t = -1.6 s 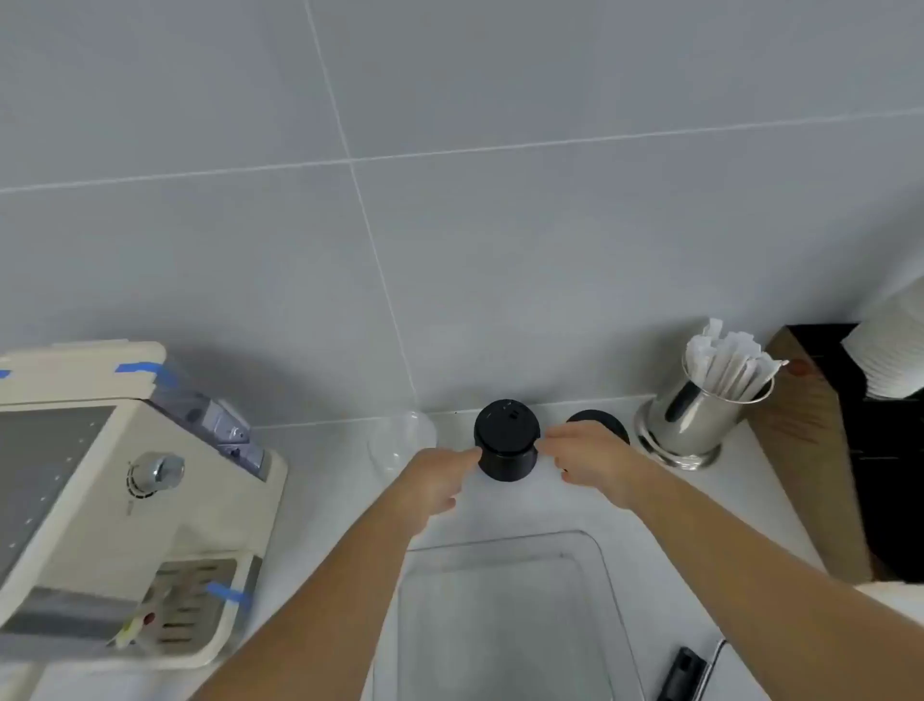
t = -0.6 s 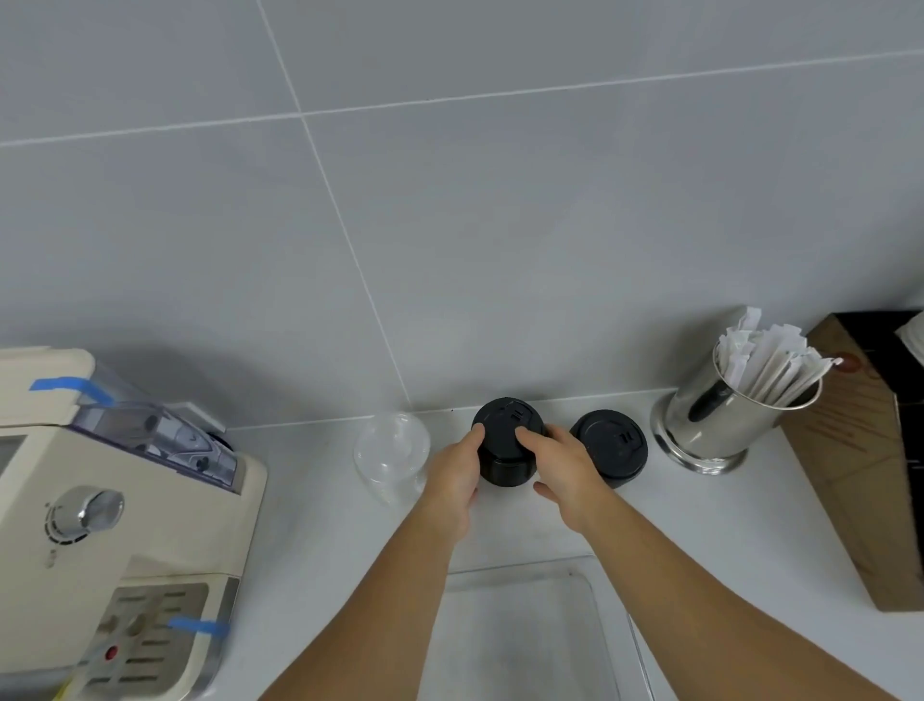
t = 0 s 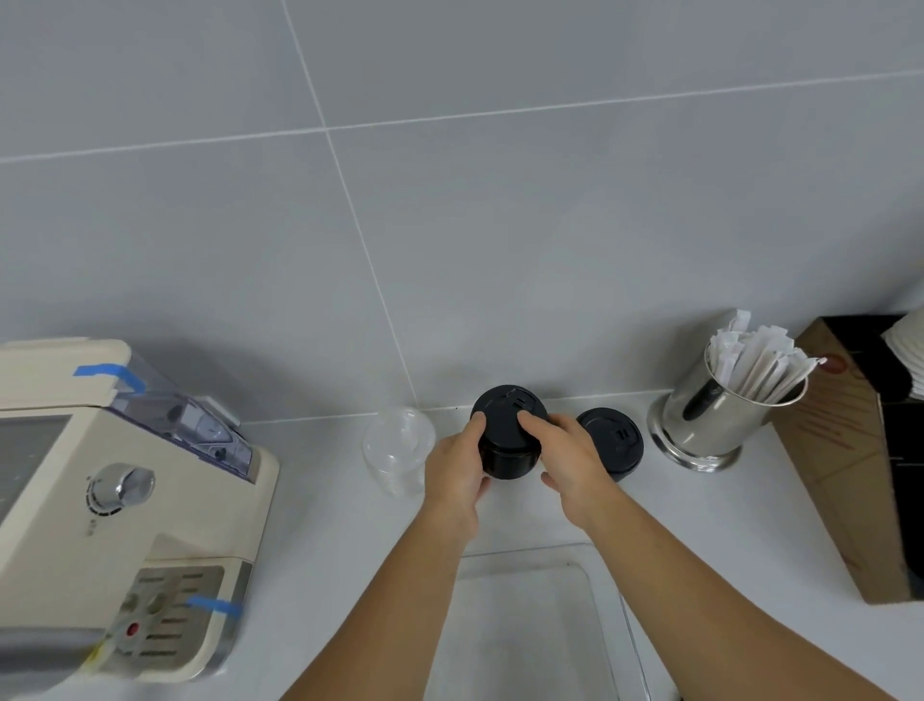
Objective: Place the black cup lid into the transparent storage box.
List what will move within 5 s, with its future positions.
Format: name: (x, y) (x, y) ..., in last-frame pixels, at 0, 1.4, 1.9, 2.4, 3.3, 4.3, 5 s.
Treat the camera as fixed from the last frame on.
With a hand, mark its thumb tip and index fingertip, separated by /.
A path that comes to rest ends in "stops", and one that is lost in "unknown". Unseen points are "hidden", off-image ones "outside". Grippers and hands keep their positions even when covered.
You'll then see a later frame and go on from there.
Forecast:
taller stack of black cup lids: (508, 431) (553, 683) outside (537, 665) (534, 630) (568, 613) (566, 606)
left hand: (483, 420)/(496, 429) outside/(526, 640) outside outside/(520, 670) (516, 657)/(531, 627) (530, 617)/(566, 629) (532, 614)/(561, 638)
right hand: (519, 415)/(528, 417) outside/(592, 632) outside/(570, 690) outside/(586, 663) (577, 660)/(547, 617) (638, 644)/(611, 639) (634, 644)/(609, 610)

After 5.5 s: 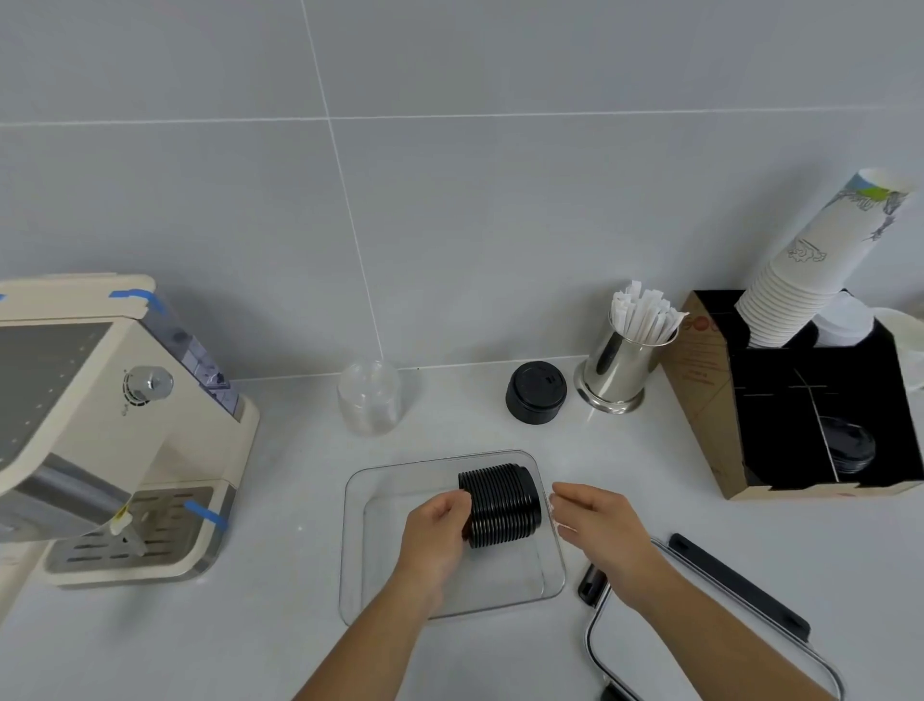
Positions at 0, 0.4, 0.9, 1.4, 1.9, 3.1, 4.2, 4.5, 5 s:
shorter stack of black cup lids: (536, 392) (536, 392) (536, 392) (536, 392) (537, 390) (533, 403) (507, 537) (503, 549) (509, 543)
left hand: (473, 497)/(489, 511) (452, 475)/(462, 480) (461, 379)/(477, 390) (520, 375)/(517, 380) (525, 388)/(521, 387) (531, 394)/(508, 374) (497, 574)/(477, 498) (494, 596)/(486, 511) (514, 592)/(490, 501)
right hand: (551, 503)/(545, 490) (575, 451)/(567, 440) (588, 396)/(582, 390) (560, 388)/(570, 387) (553, 393)/(555, 385) (549, 423)/(554, 377) (531, 550)/(523, 467) (528, 579)/(510, 492) (543, 579)/(519, 507)

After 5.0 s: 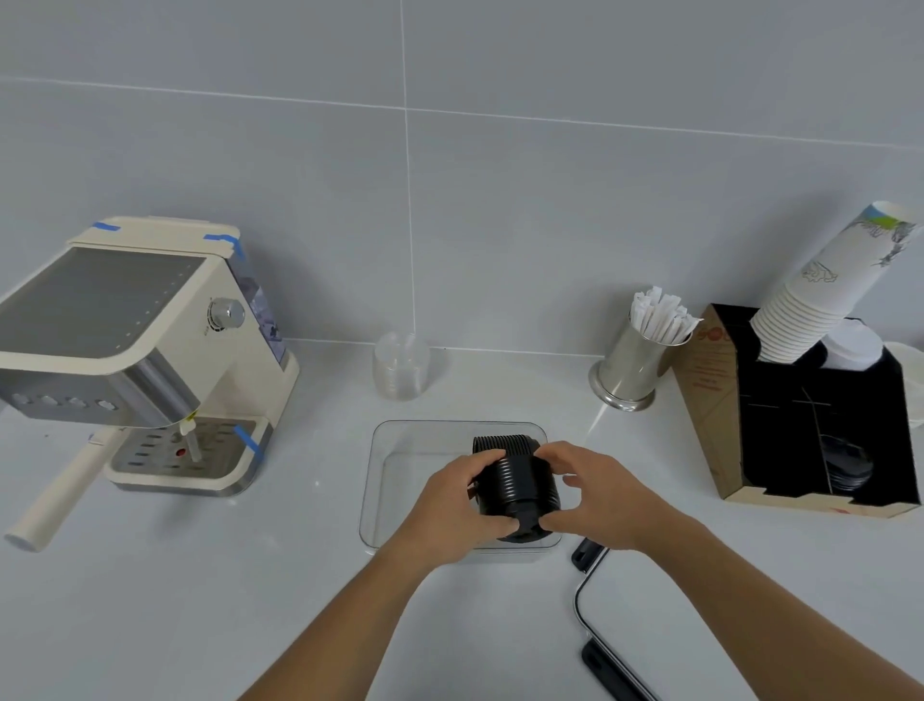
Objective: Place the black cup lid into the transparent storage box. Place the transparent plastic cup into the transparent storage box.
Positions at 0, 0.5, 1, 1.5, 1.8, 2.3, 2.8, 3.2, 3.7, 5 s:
shorter stack of black cup lids: (515, 490) (515, 506) (512, 517) (514, 520) (515, 523) (515, 522) (516, 514) (516, 516) (518, 526) (518, 526)
left hand: (516, 529)/(502, 454) (490, 497)/(497, 481) (494, 498)/(501, 487) (485, 451)/(495, 474) (488, 452)/(501, 478) (501, 494)/(483, 520) (511, 509)/(494, 520) (494, 491)/(485, 505) (390, 436)/(406, 447) (365, 357)/(368, 369)
right hand: (543, 522)/(528, 461) (534, 530)/(526, 470) (538, 518)/(532, 478) (560, 518)/(552, 485) (558, 520)/(554, 486) (558, 519)/(558, 488) (560, 530)/(559, 499) (567, 516)/(558, 496) (543, 444)/(537, 432) (425, 348)/(428, 349)

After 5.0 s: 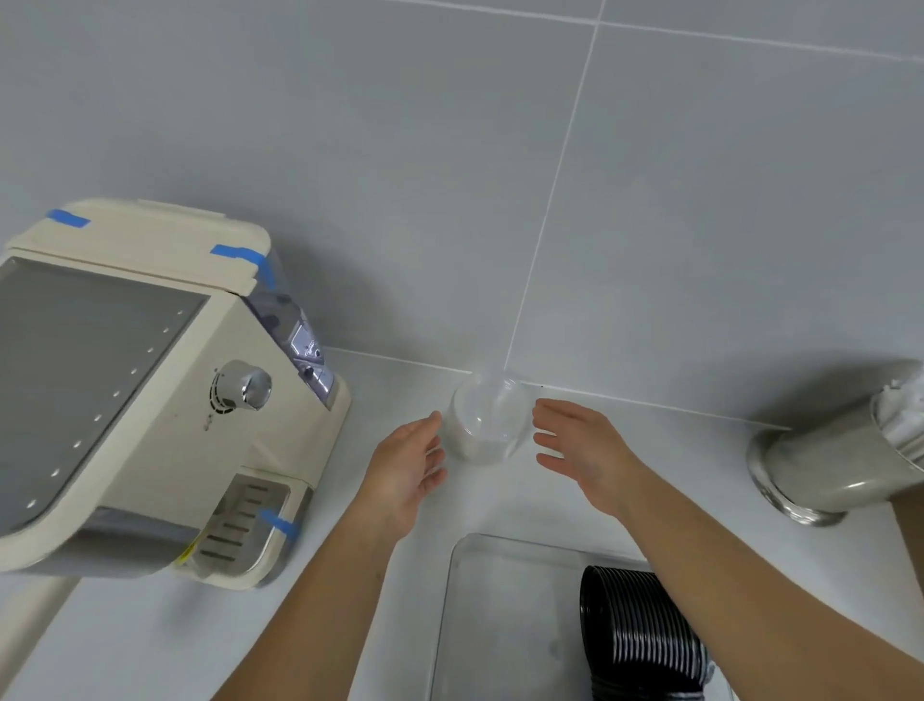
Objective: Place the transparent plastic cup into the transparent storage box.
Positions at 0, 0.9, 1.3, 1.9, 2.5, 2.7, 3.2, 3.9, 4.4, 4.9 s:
transparent plastic cup: (488, 418) (498, 422) (505, 421) (536, 489) (538, 652) (525, 673) (504, 655) (497, 675) (502, 694) (494, 696)
left hand: (440, 415)/(441, 424) (479, 419)/(470, 424) (481, 412)/(468, 414) (499, 492)/(498, 484) (512, 675)/(480, 623) outside/(468, 642) outside/(506, 678) (496, 697)/(483, 673) outside (422, 692)/(421, 653)
right hand: (529, 414)/(529, 407) (516, 408)/(515, 407) (526, 406)/(521, 408) (565, 461)/(553, 450) (547, 615)/(545, 587) (531, 626)/(527, 601) (510, 597)/(502, 586) (509, 611)/(495, 585) (517, 640)/(494, 611) (523, 685)/(504, 659)

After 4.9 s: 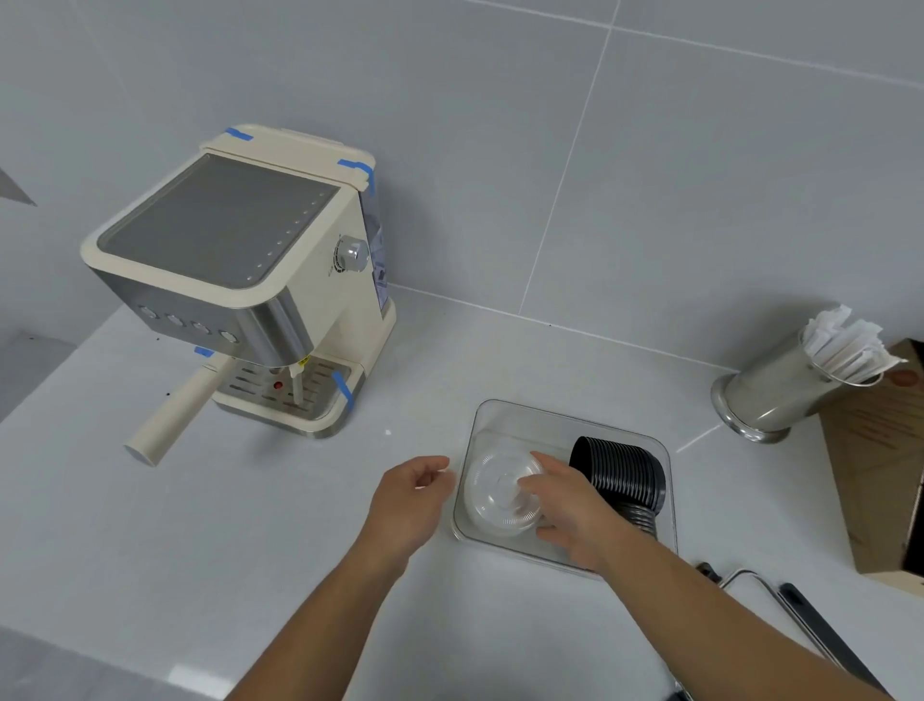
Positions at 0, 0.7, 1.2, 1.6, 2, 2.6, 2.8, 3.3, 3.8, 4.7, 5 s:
transparent plastic cup: (504, 490) (505, 475) (506, 463) (510, 460) (508, 450) stops
left hand: (455, 475)/(454, 460) (456, 487)/(484, 475) (456, 484)/(479, 472) (459, 485)/(480, 472) (460, 483)/(490, 469) (460, 483)/(488, 470) (461, 482)/(483, 465) (474, 475)/(465, 447) (608, 468)/(610, 462) (603, 477)/(607, 449) (601, 480)/(610, 452)
right hand: (524, 493)/(511, 480) (508, 475)/(519, 454) (508, 462)/(513, 445) (510, 479)/(517, 459) (516, 459)/(516, 437) (515, 470)/(509, 457) (517, 462)/(512, 455) (577, 505)/(574, 496) (616, 547)/(617, 484) (634, 554)/(643, 504) (645, 554)/(646, 494)

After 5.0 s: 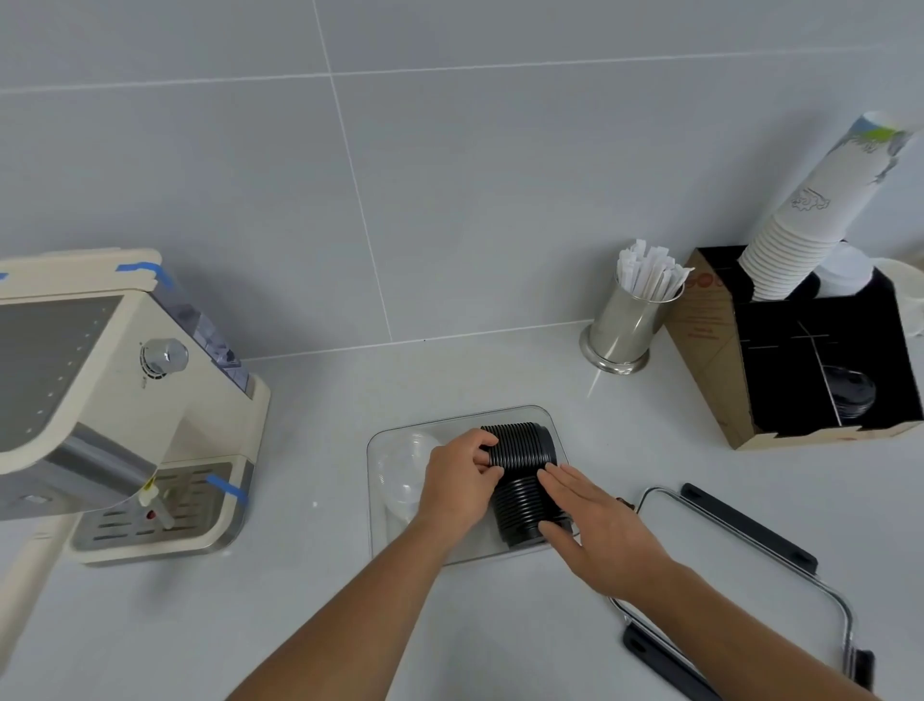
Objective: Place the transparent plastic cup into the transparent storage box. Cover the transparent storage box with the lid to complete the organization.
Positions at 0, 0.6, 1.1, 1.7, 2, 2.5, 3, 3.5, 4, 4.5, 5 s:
clear box lid with black latches: (732, 591) (732, 591) (732, 591) (732, 591) (742, 610) (728, 608) (767, 600) (759, 540) (635, 466) (532, 421) (497, 365)
left hand: (498, 469)/(498, 440) (511, 496)/(516, 485) (615, 585)/(626, 588) (622, 562)/(629, 562) (622, 541)/(616, 546) (613, 542)/(598, 532) (639, 546)/(639, 556) (616, 505)/(643, 511) (494, 472)/(498, 452) (388, 474)/(387, 444) (336, 430)/(340, 408)
right hand: (546, 521)/(540, 464) (649, 510)/(643, 472) (857, 586)/(841, 568) outside/(898, 697) (871, 684)/(870, 689) (873, 695)/(865, 686) (923, 654)/(907, 636) (910, 572)/(901, 563) (783, 455)/(771, 464) (671, 394)/(667, 383) (661, 342)/(652, 327)

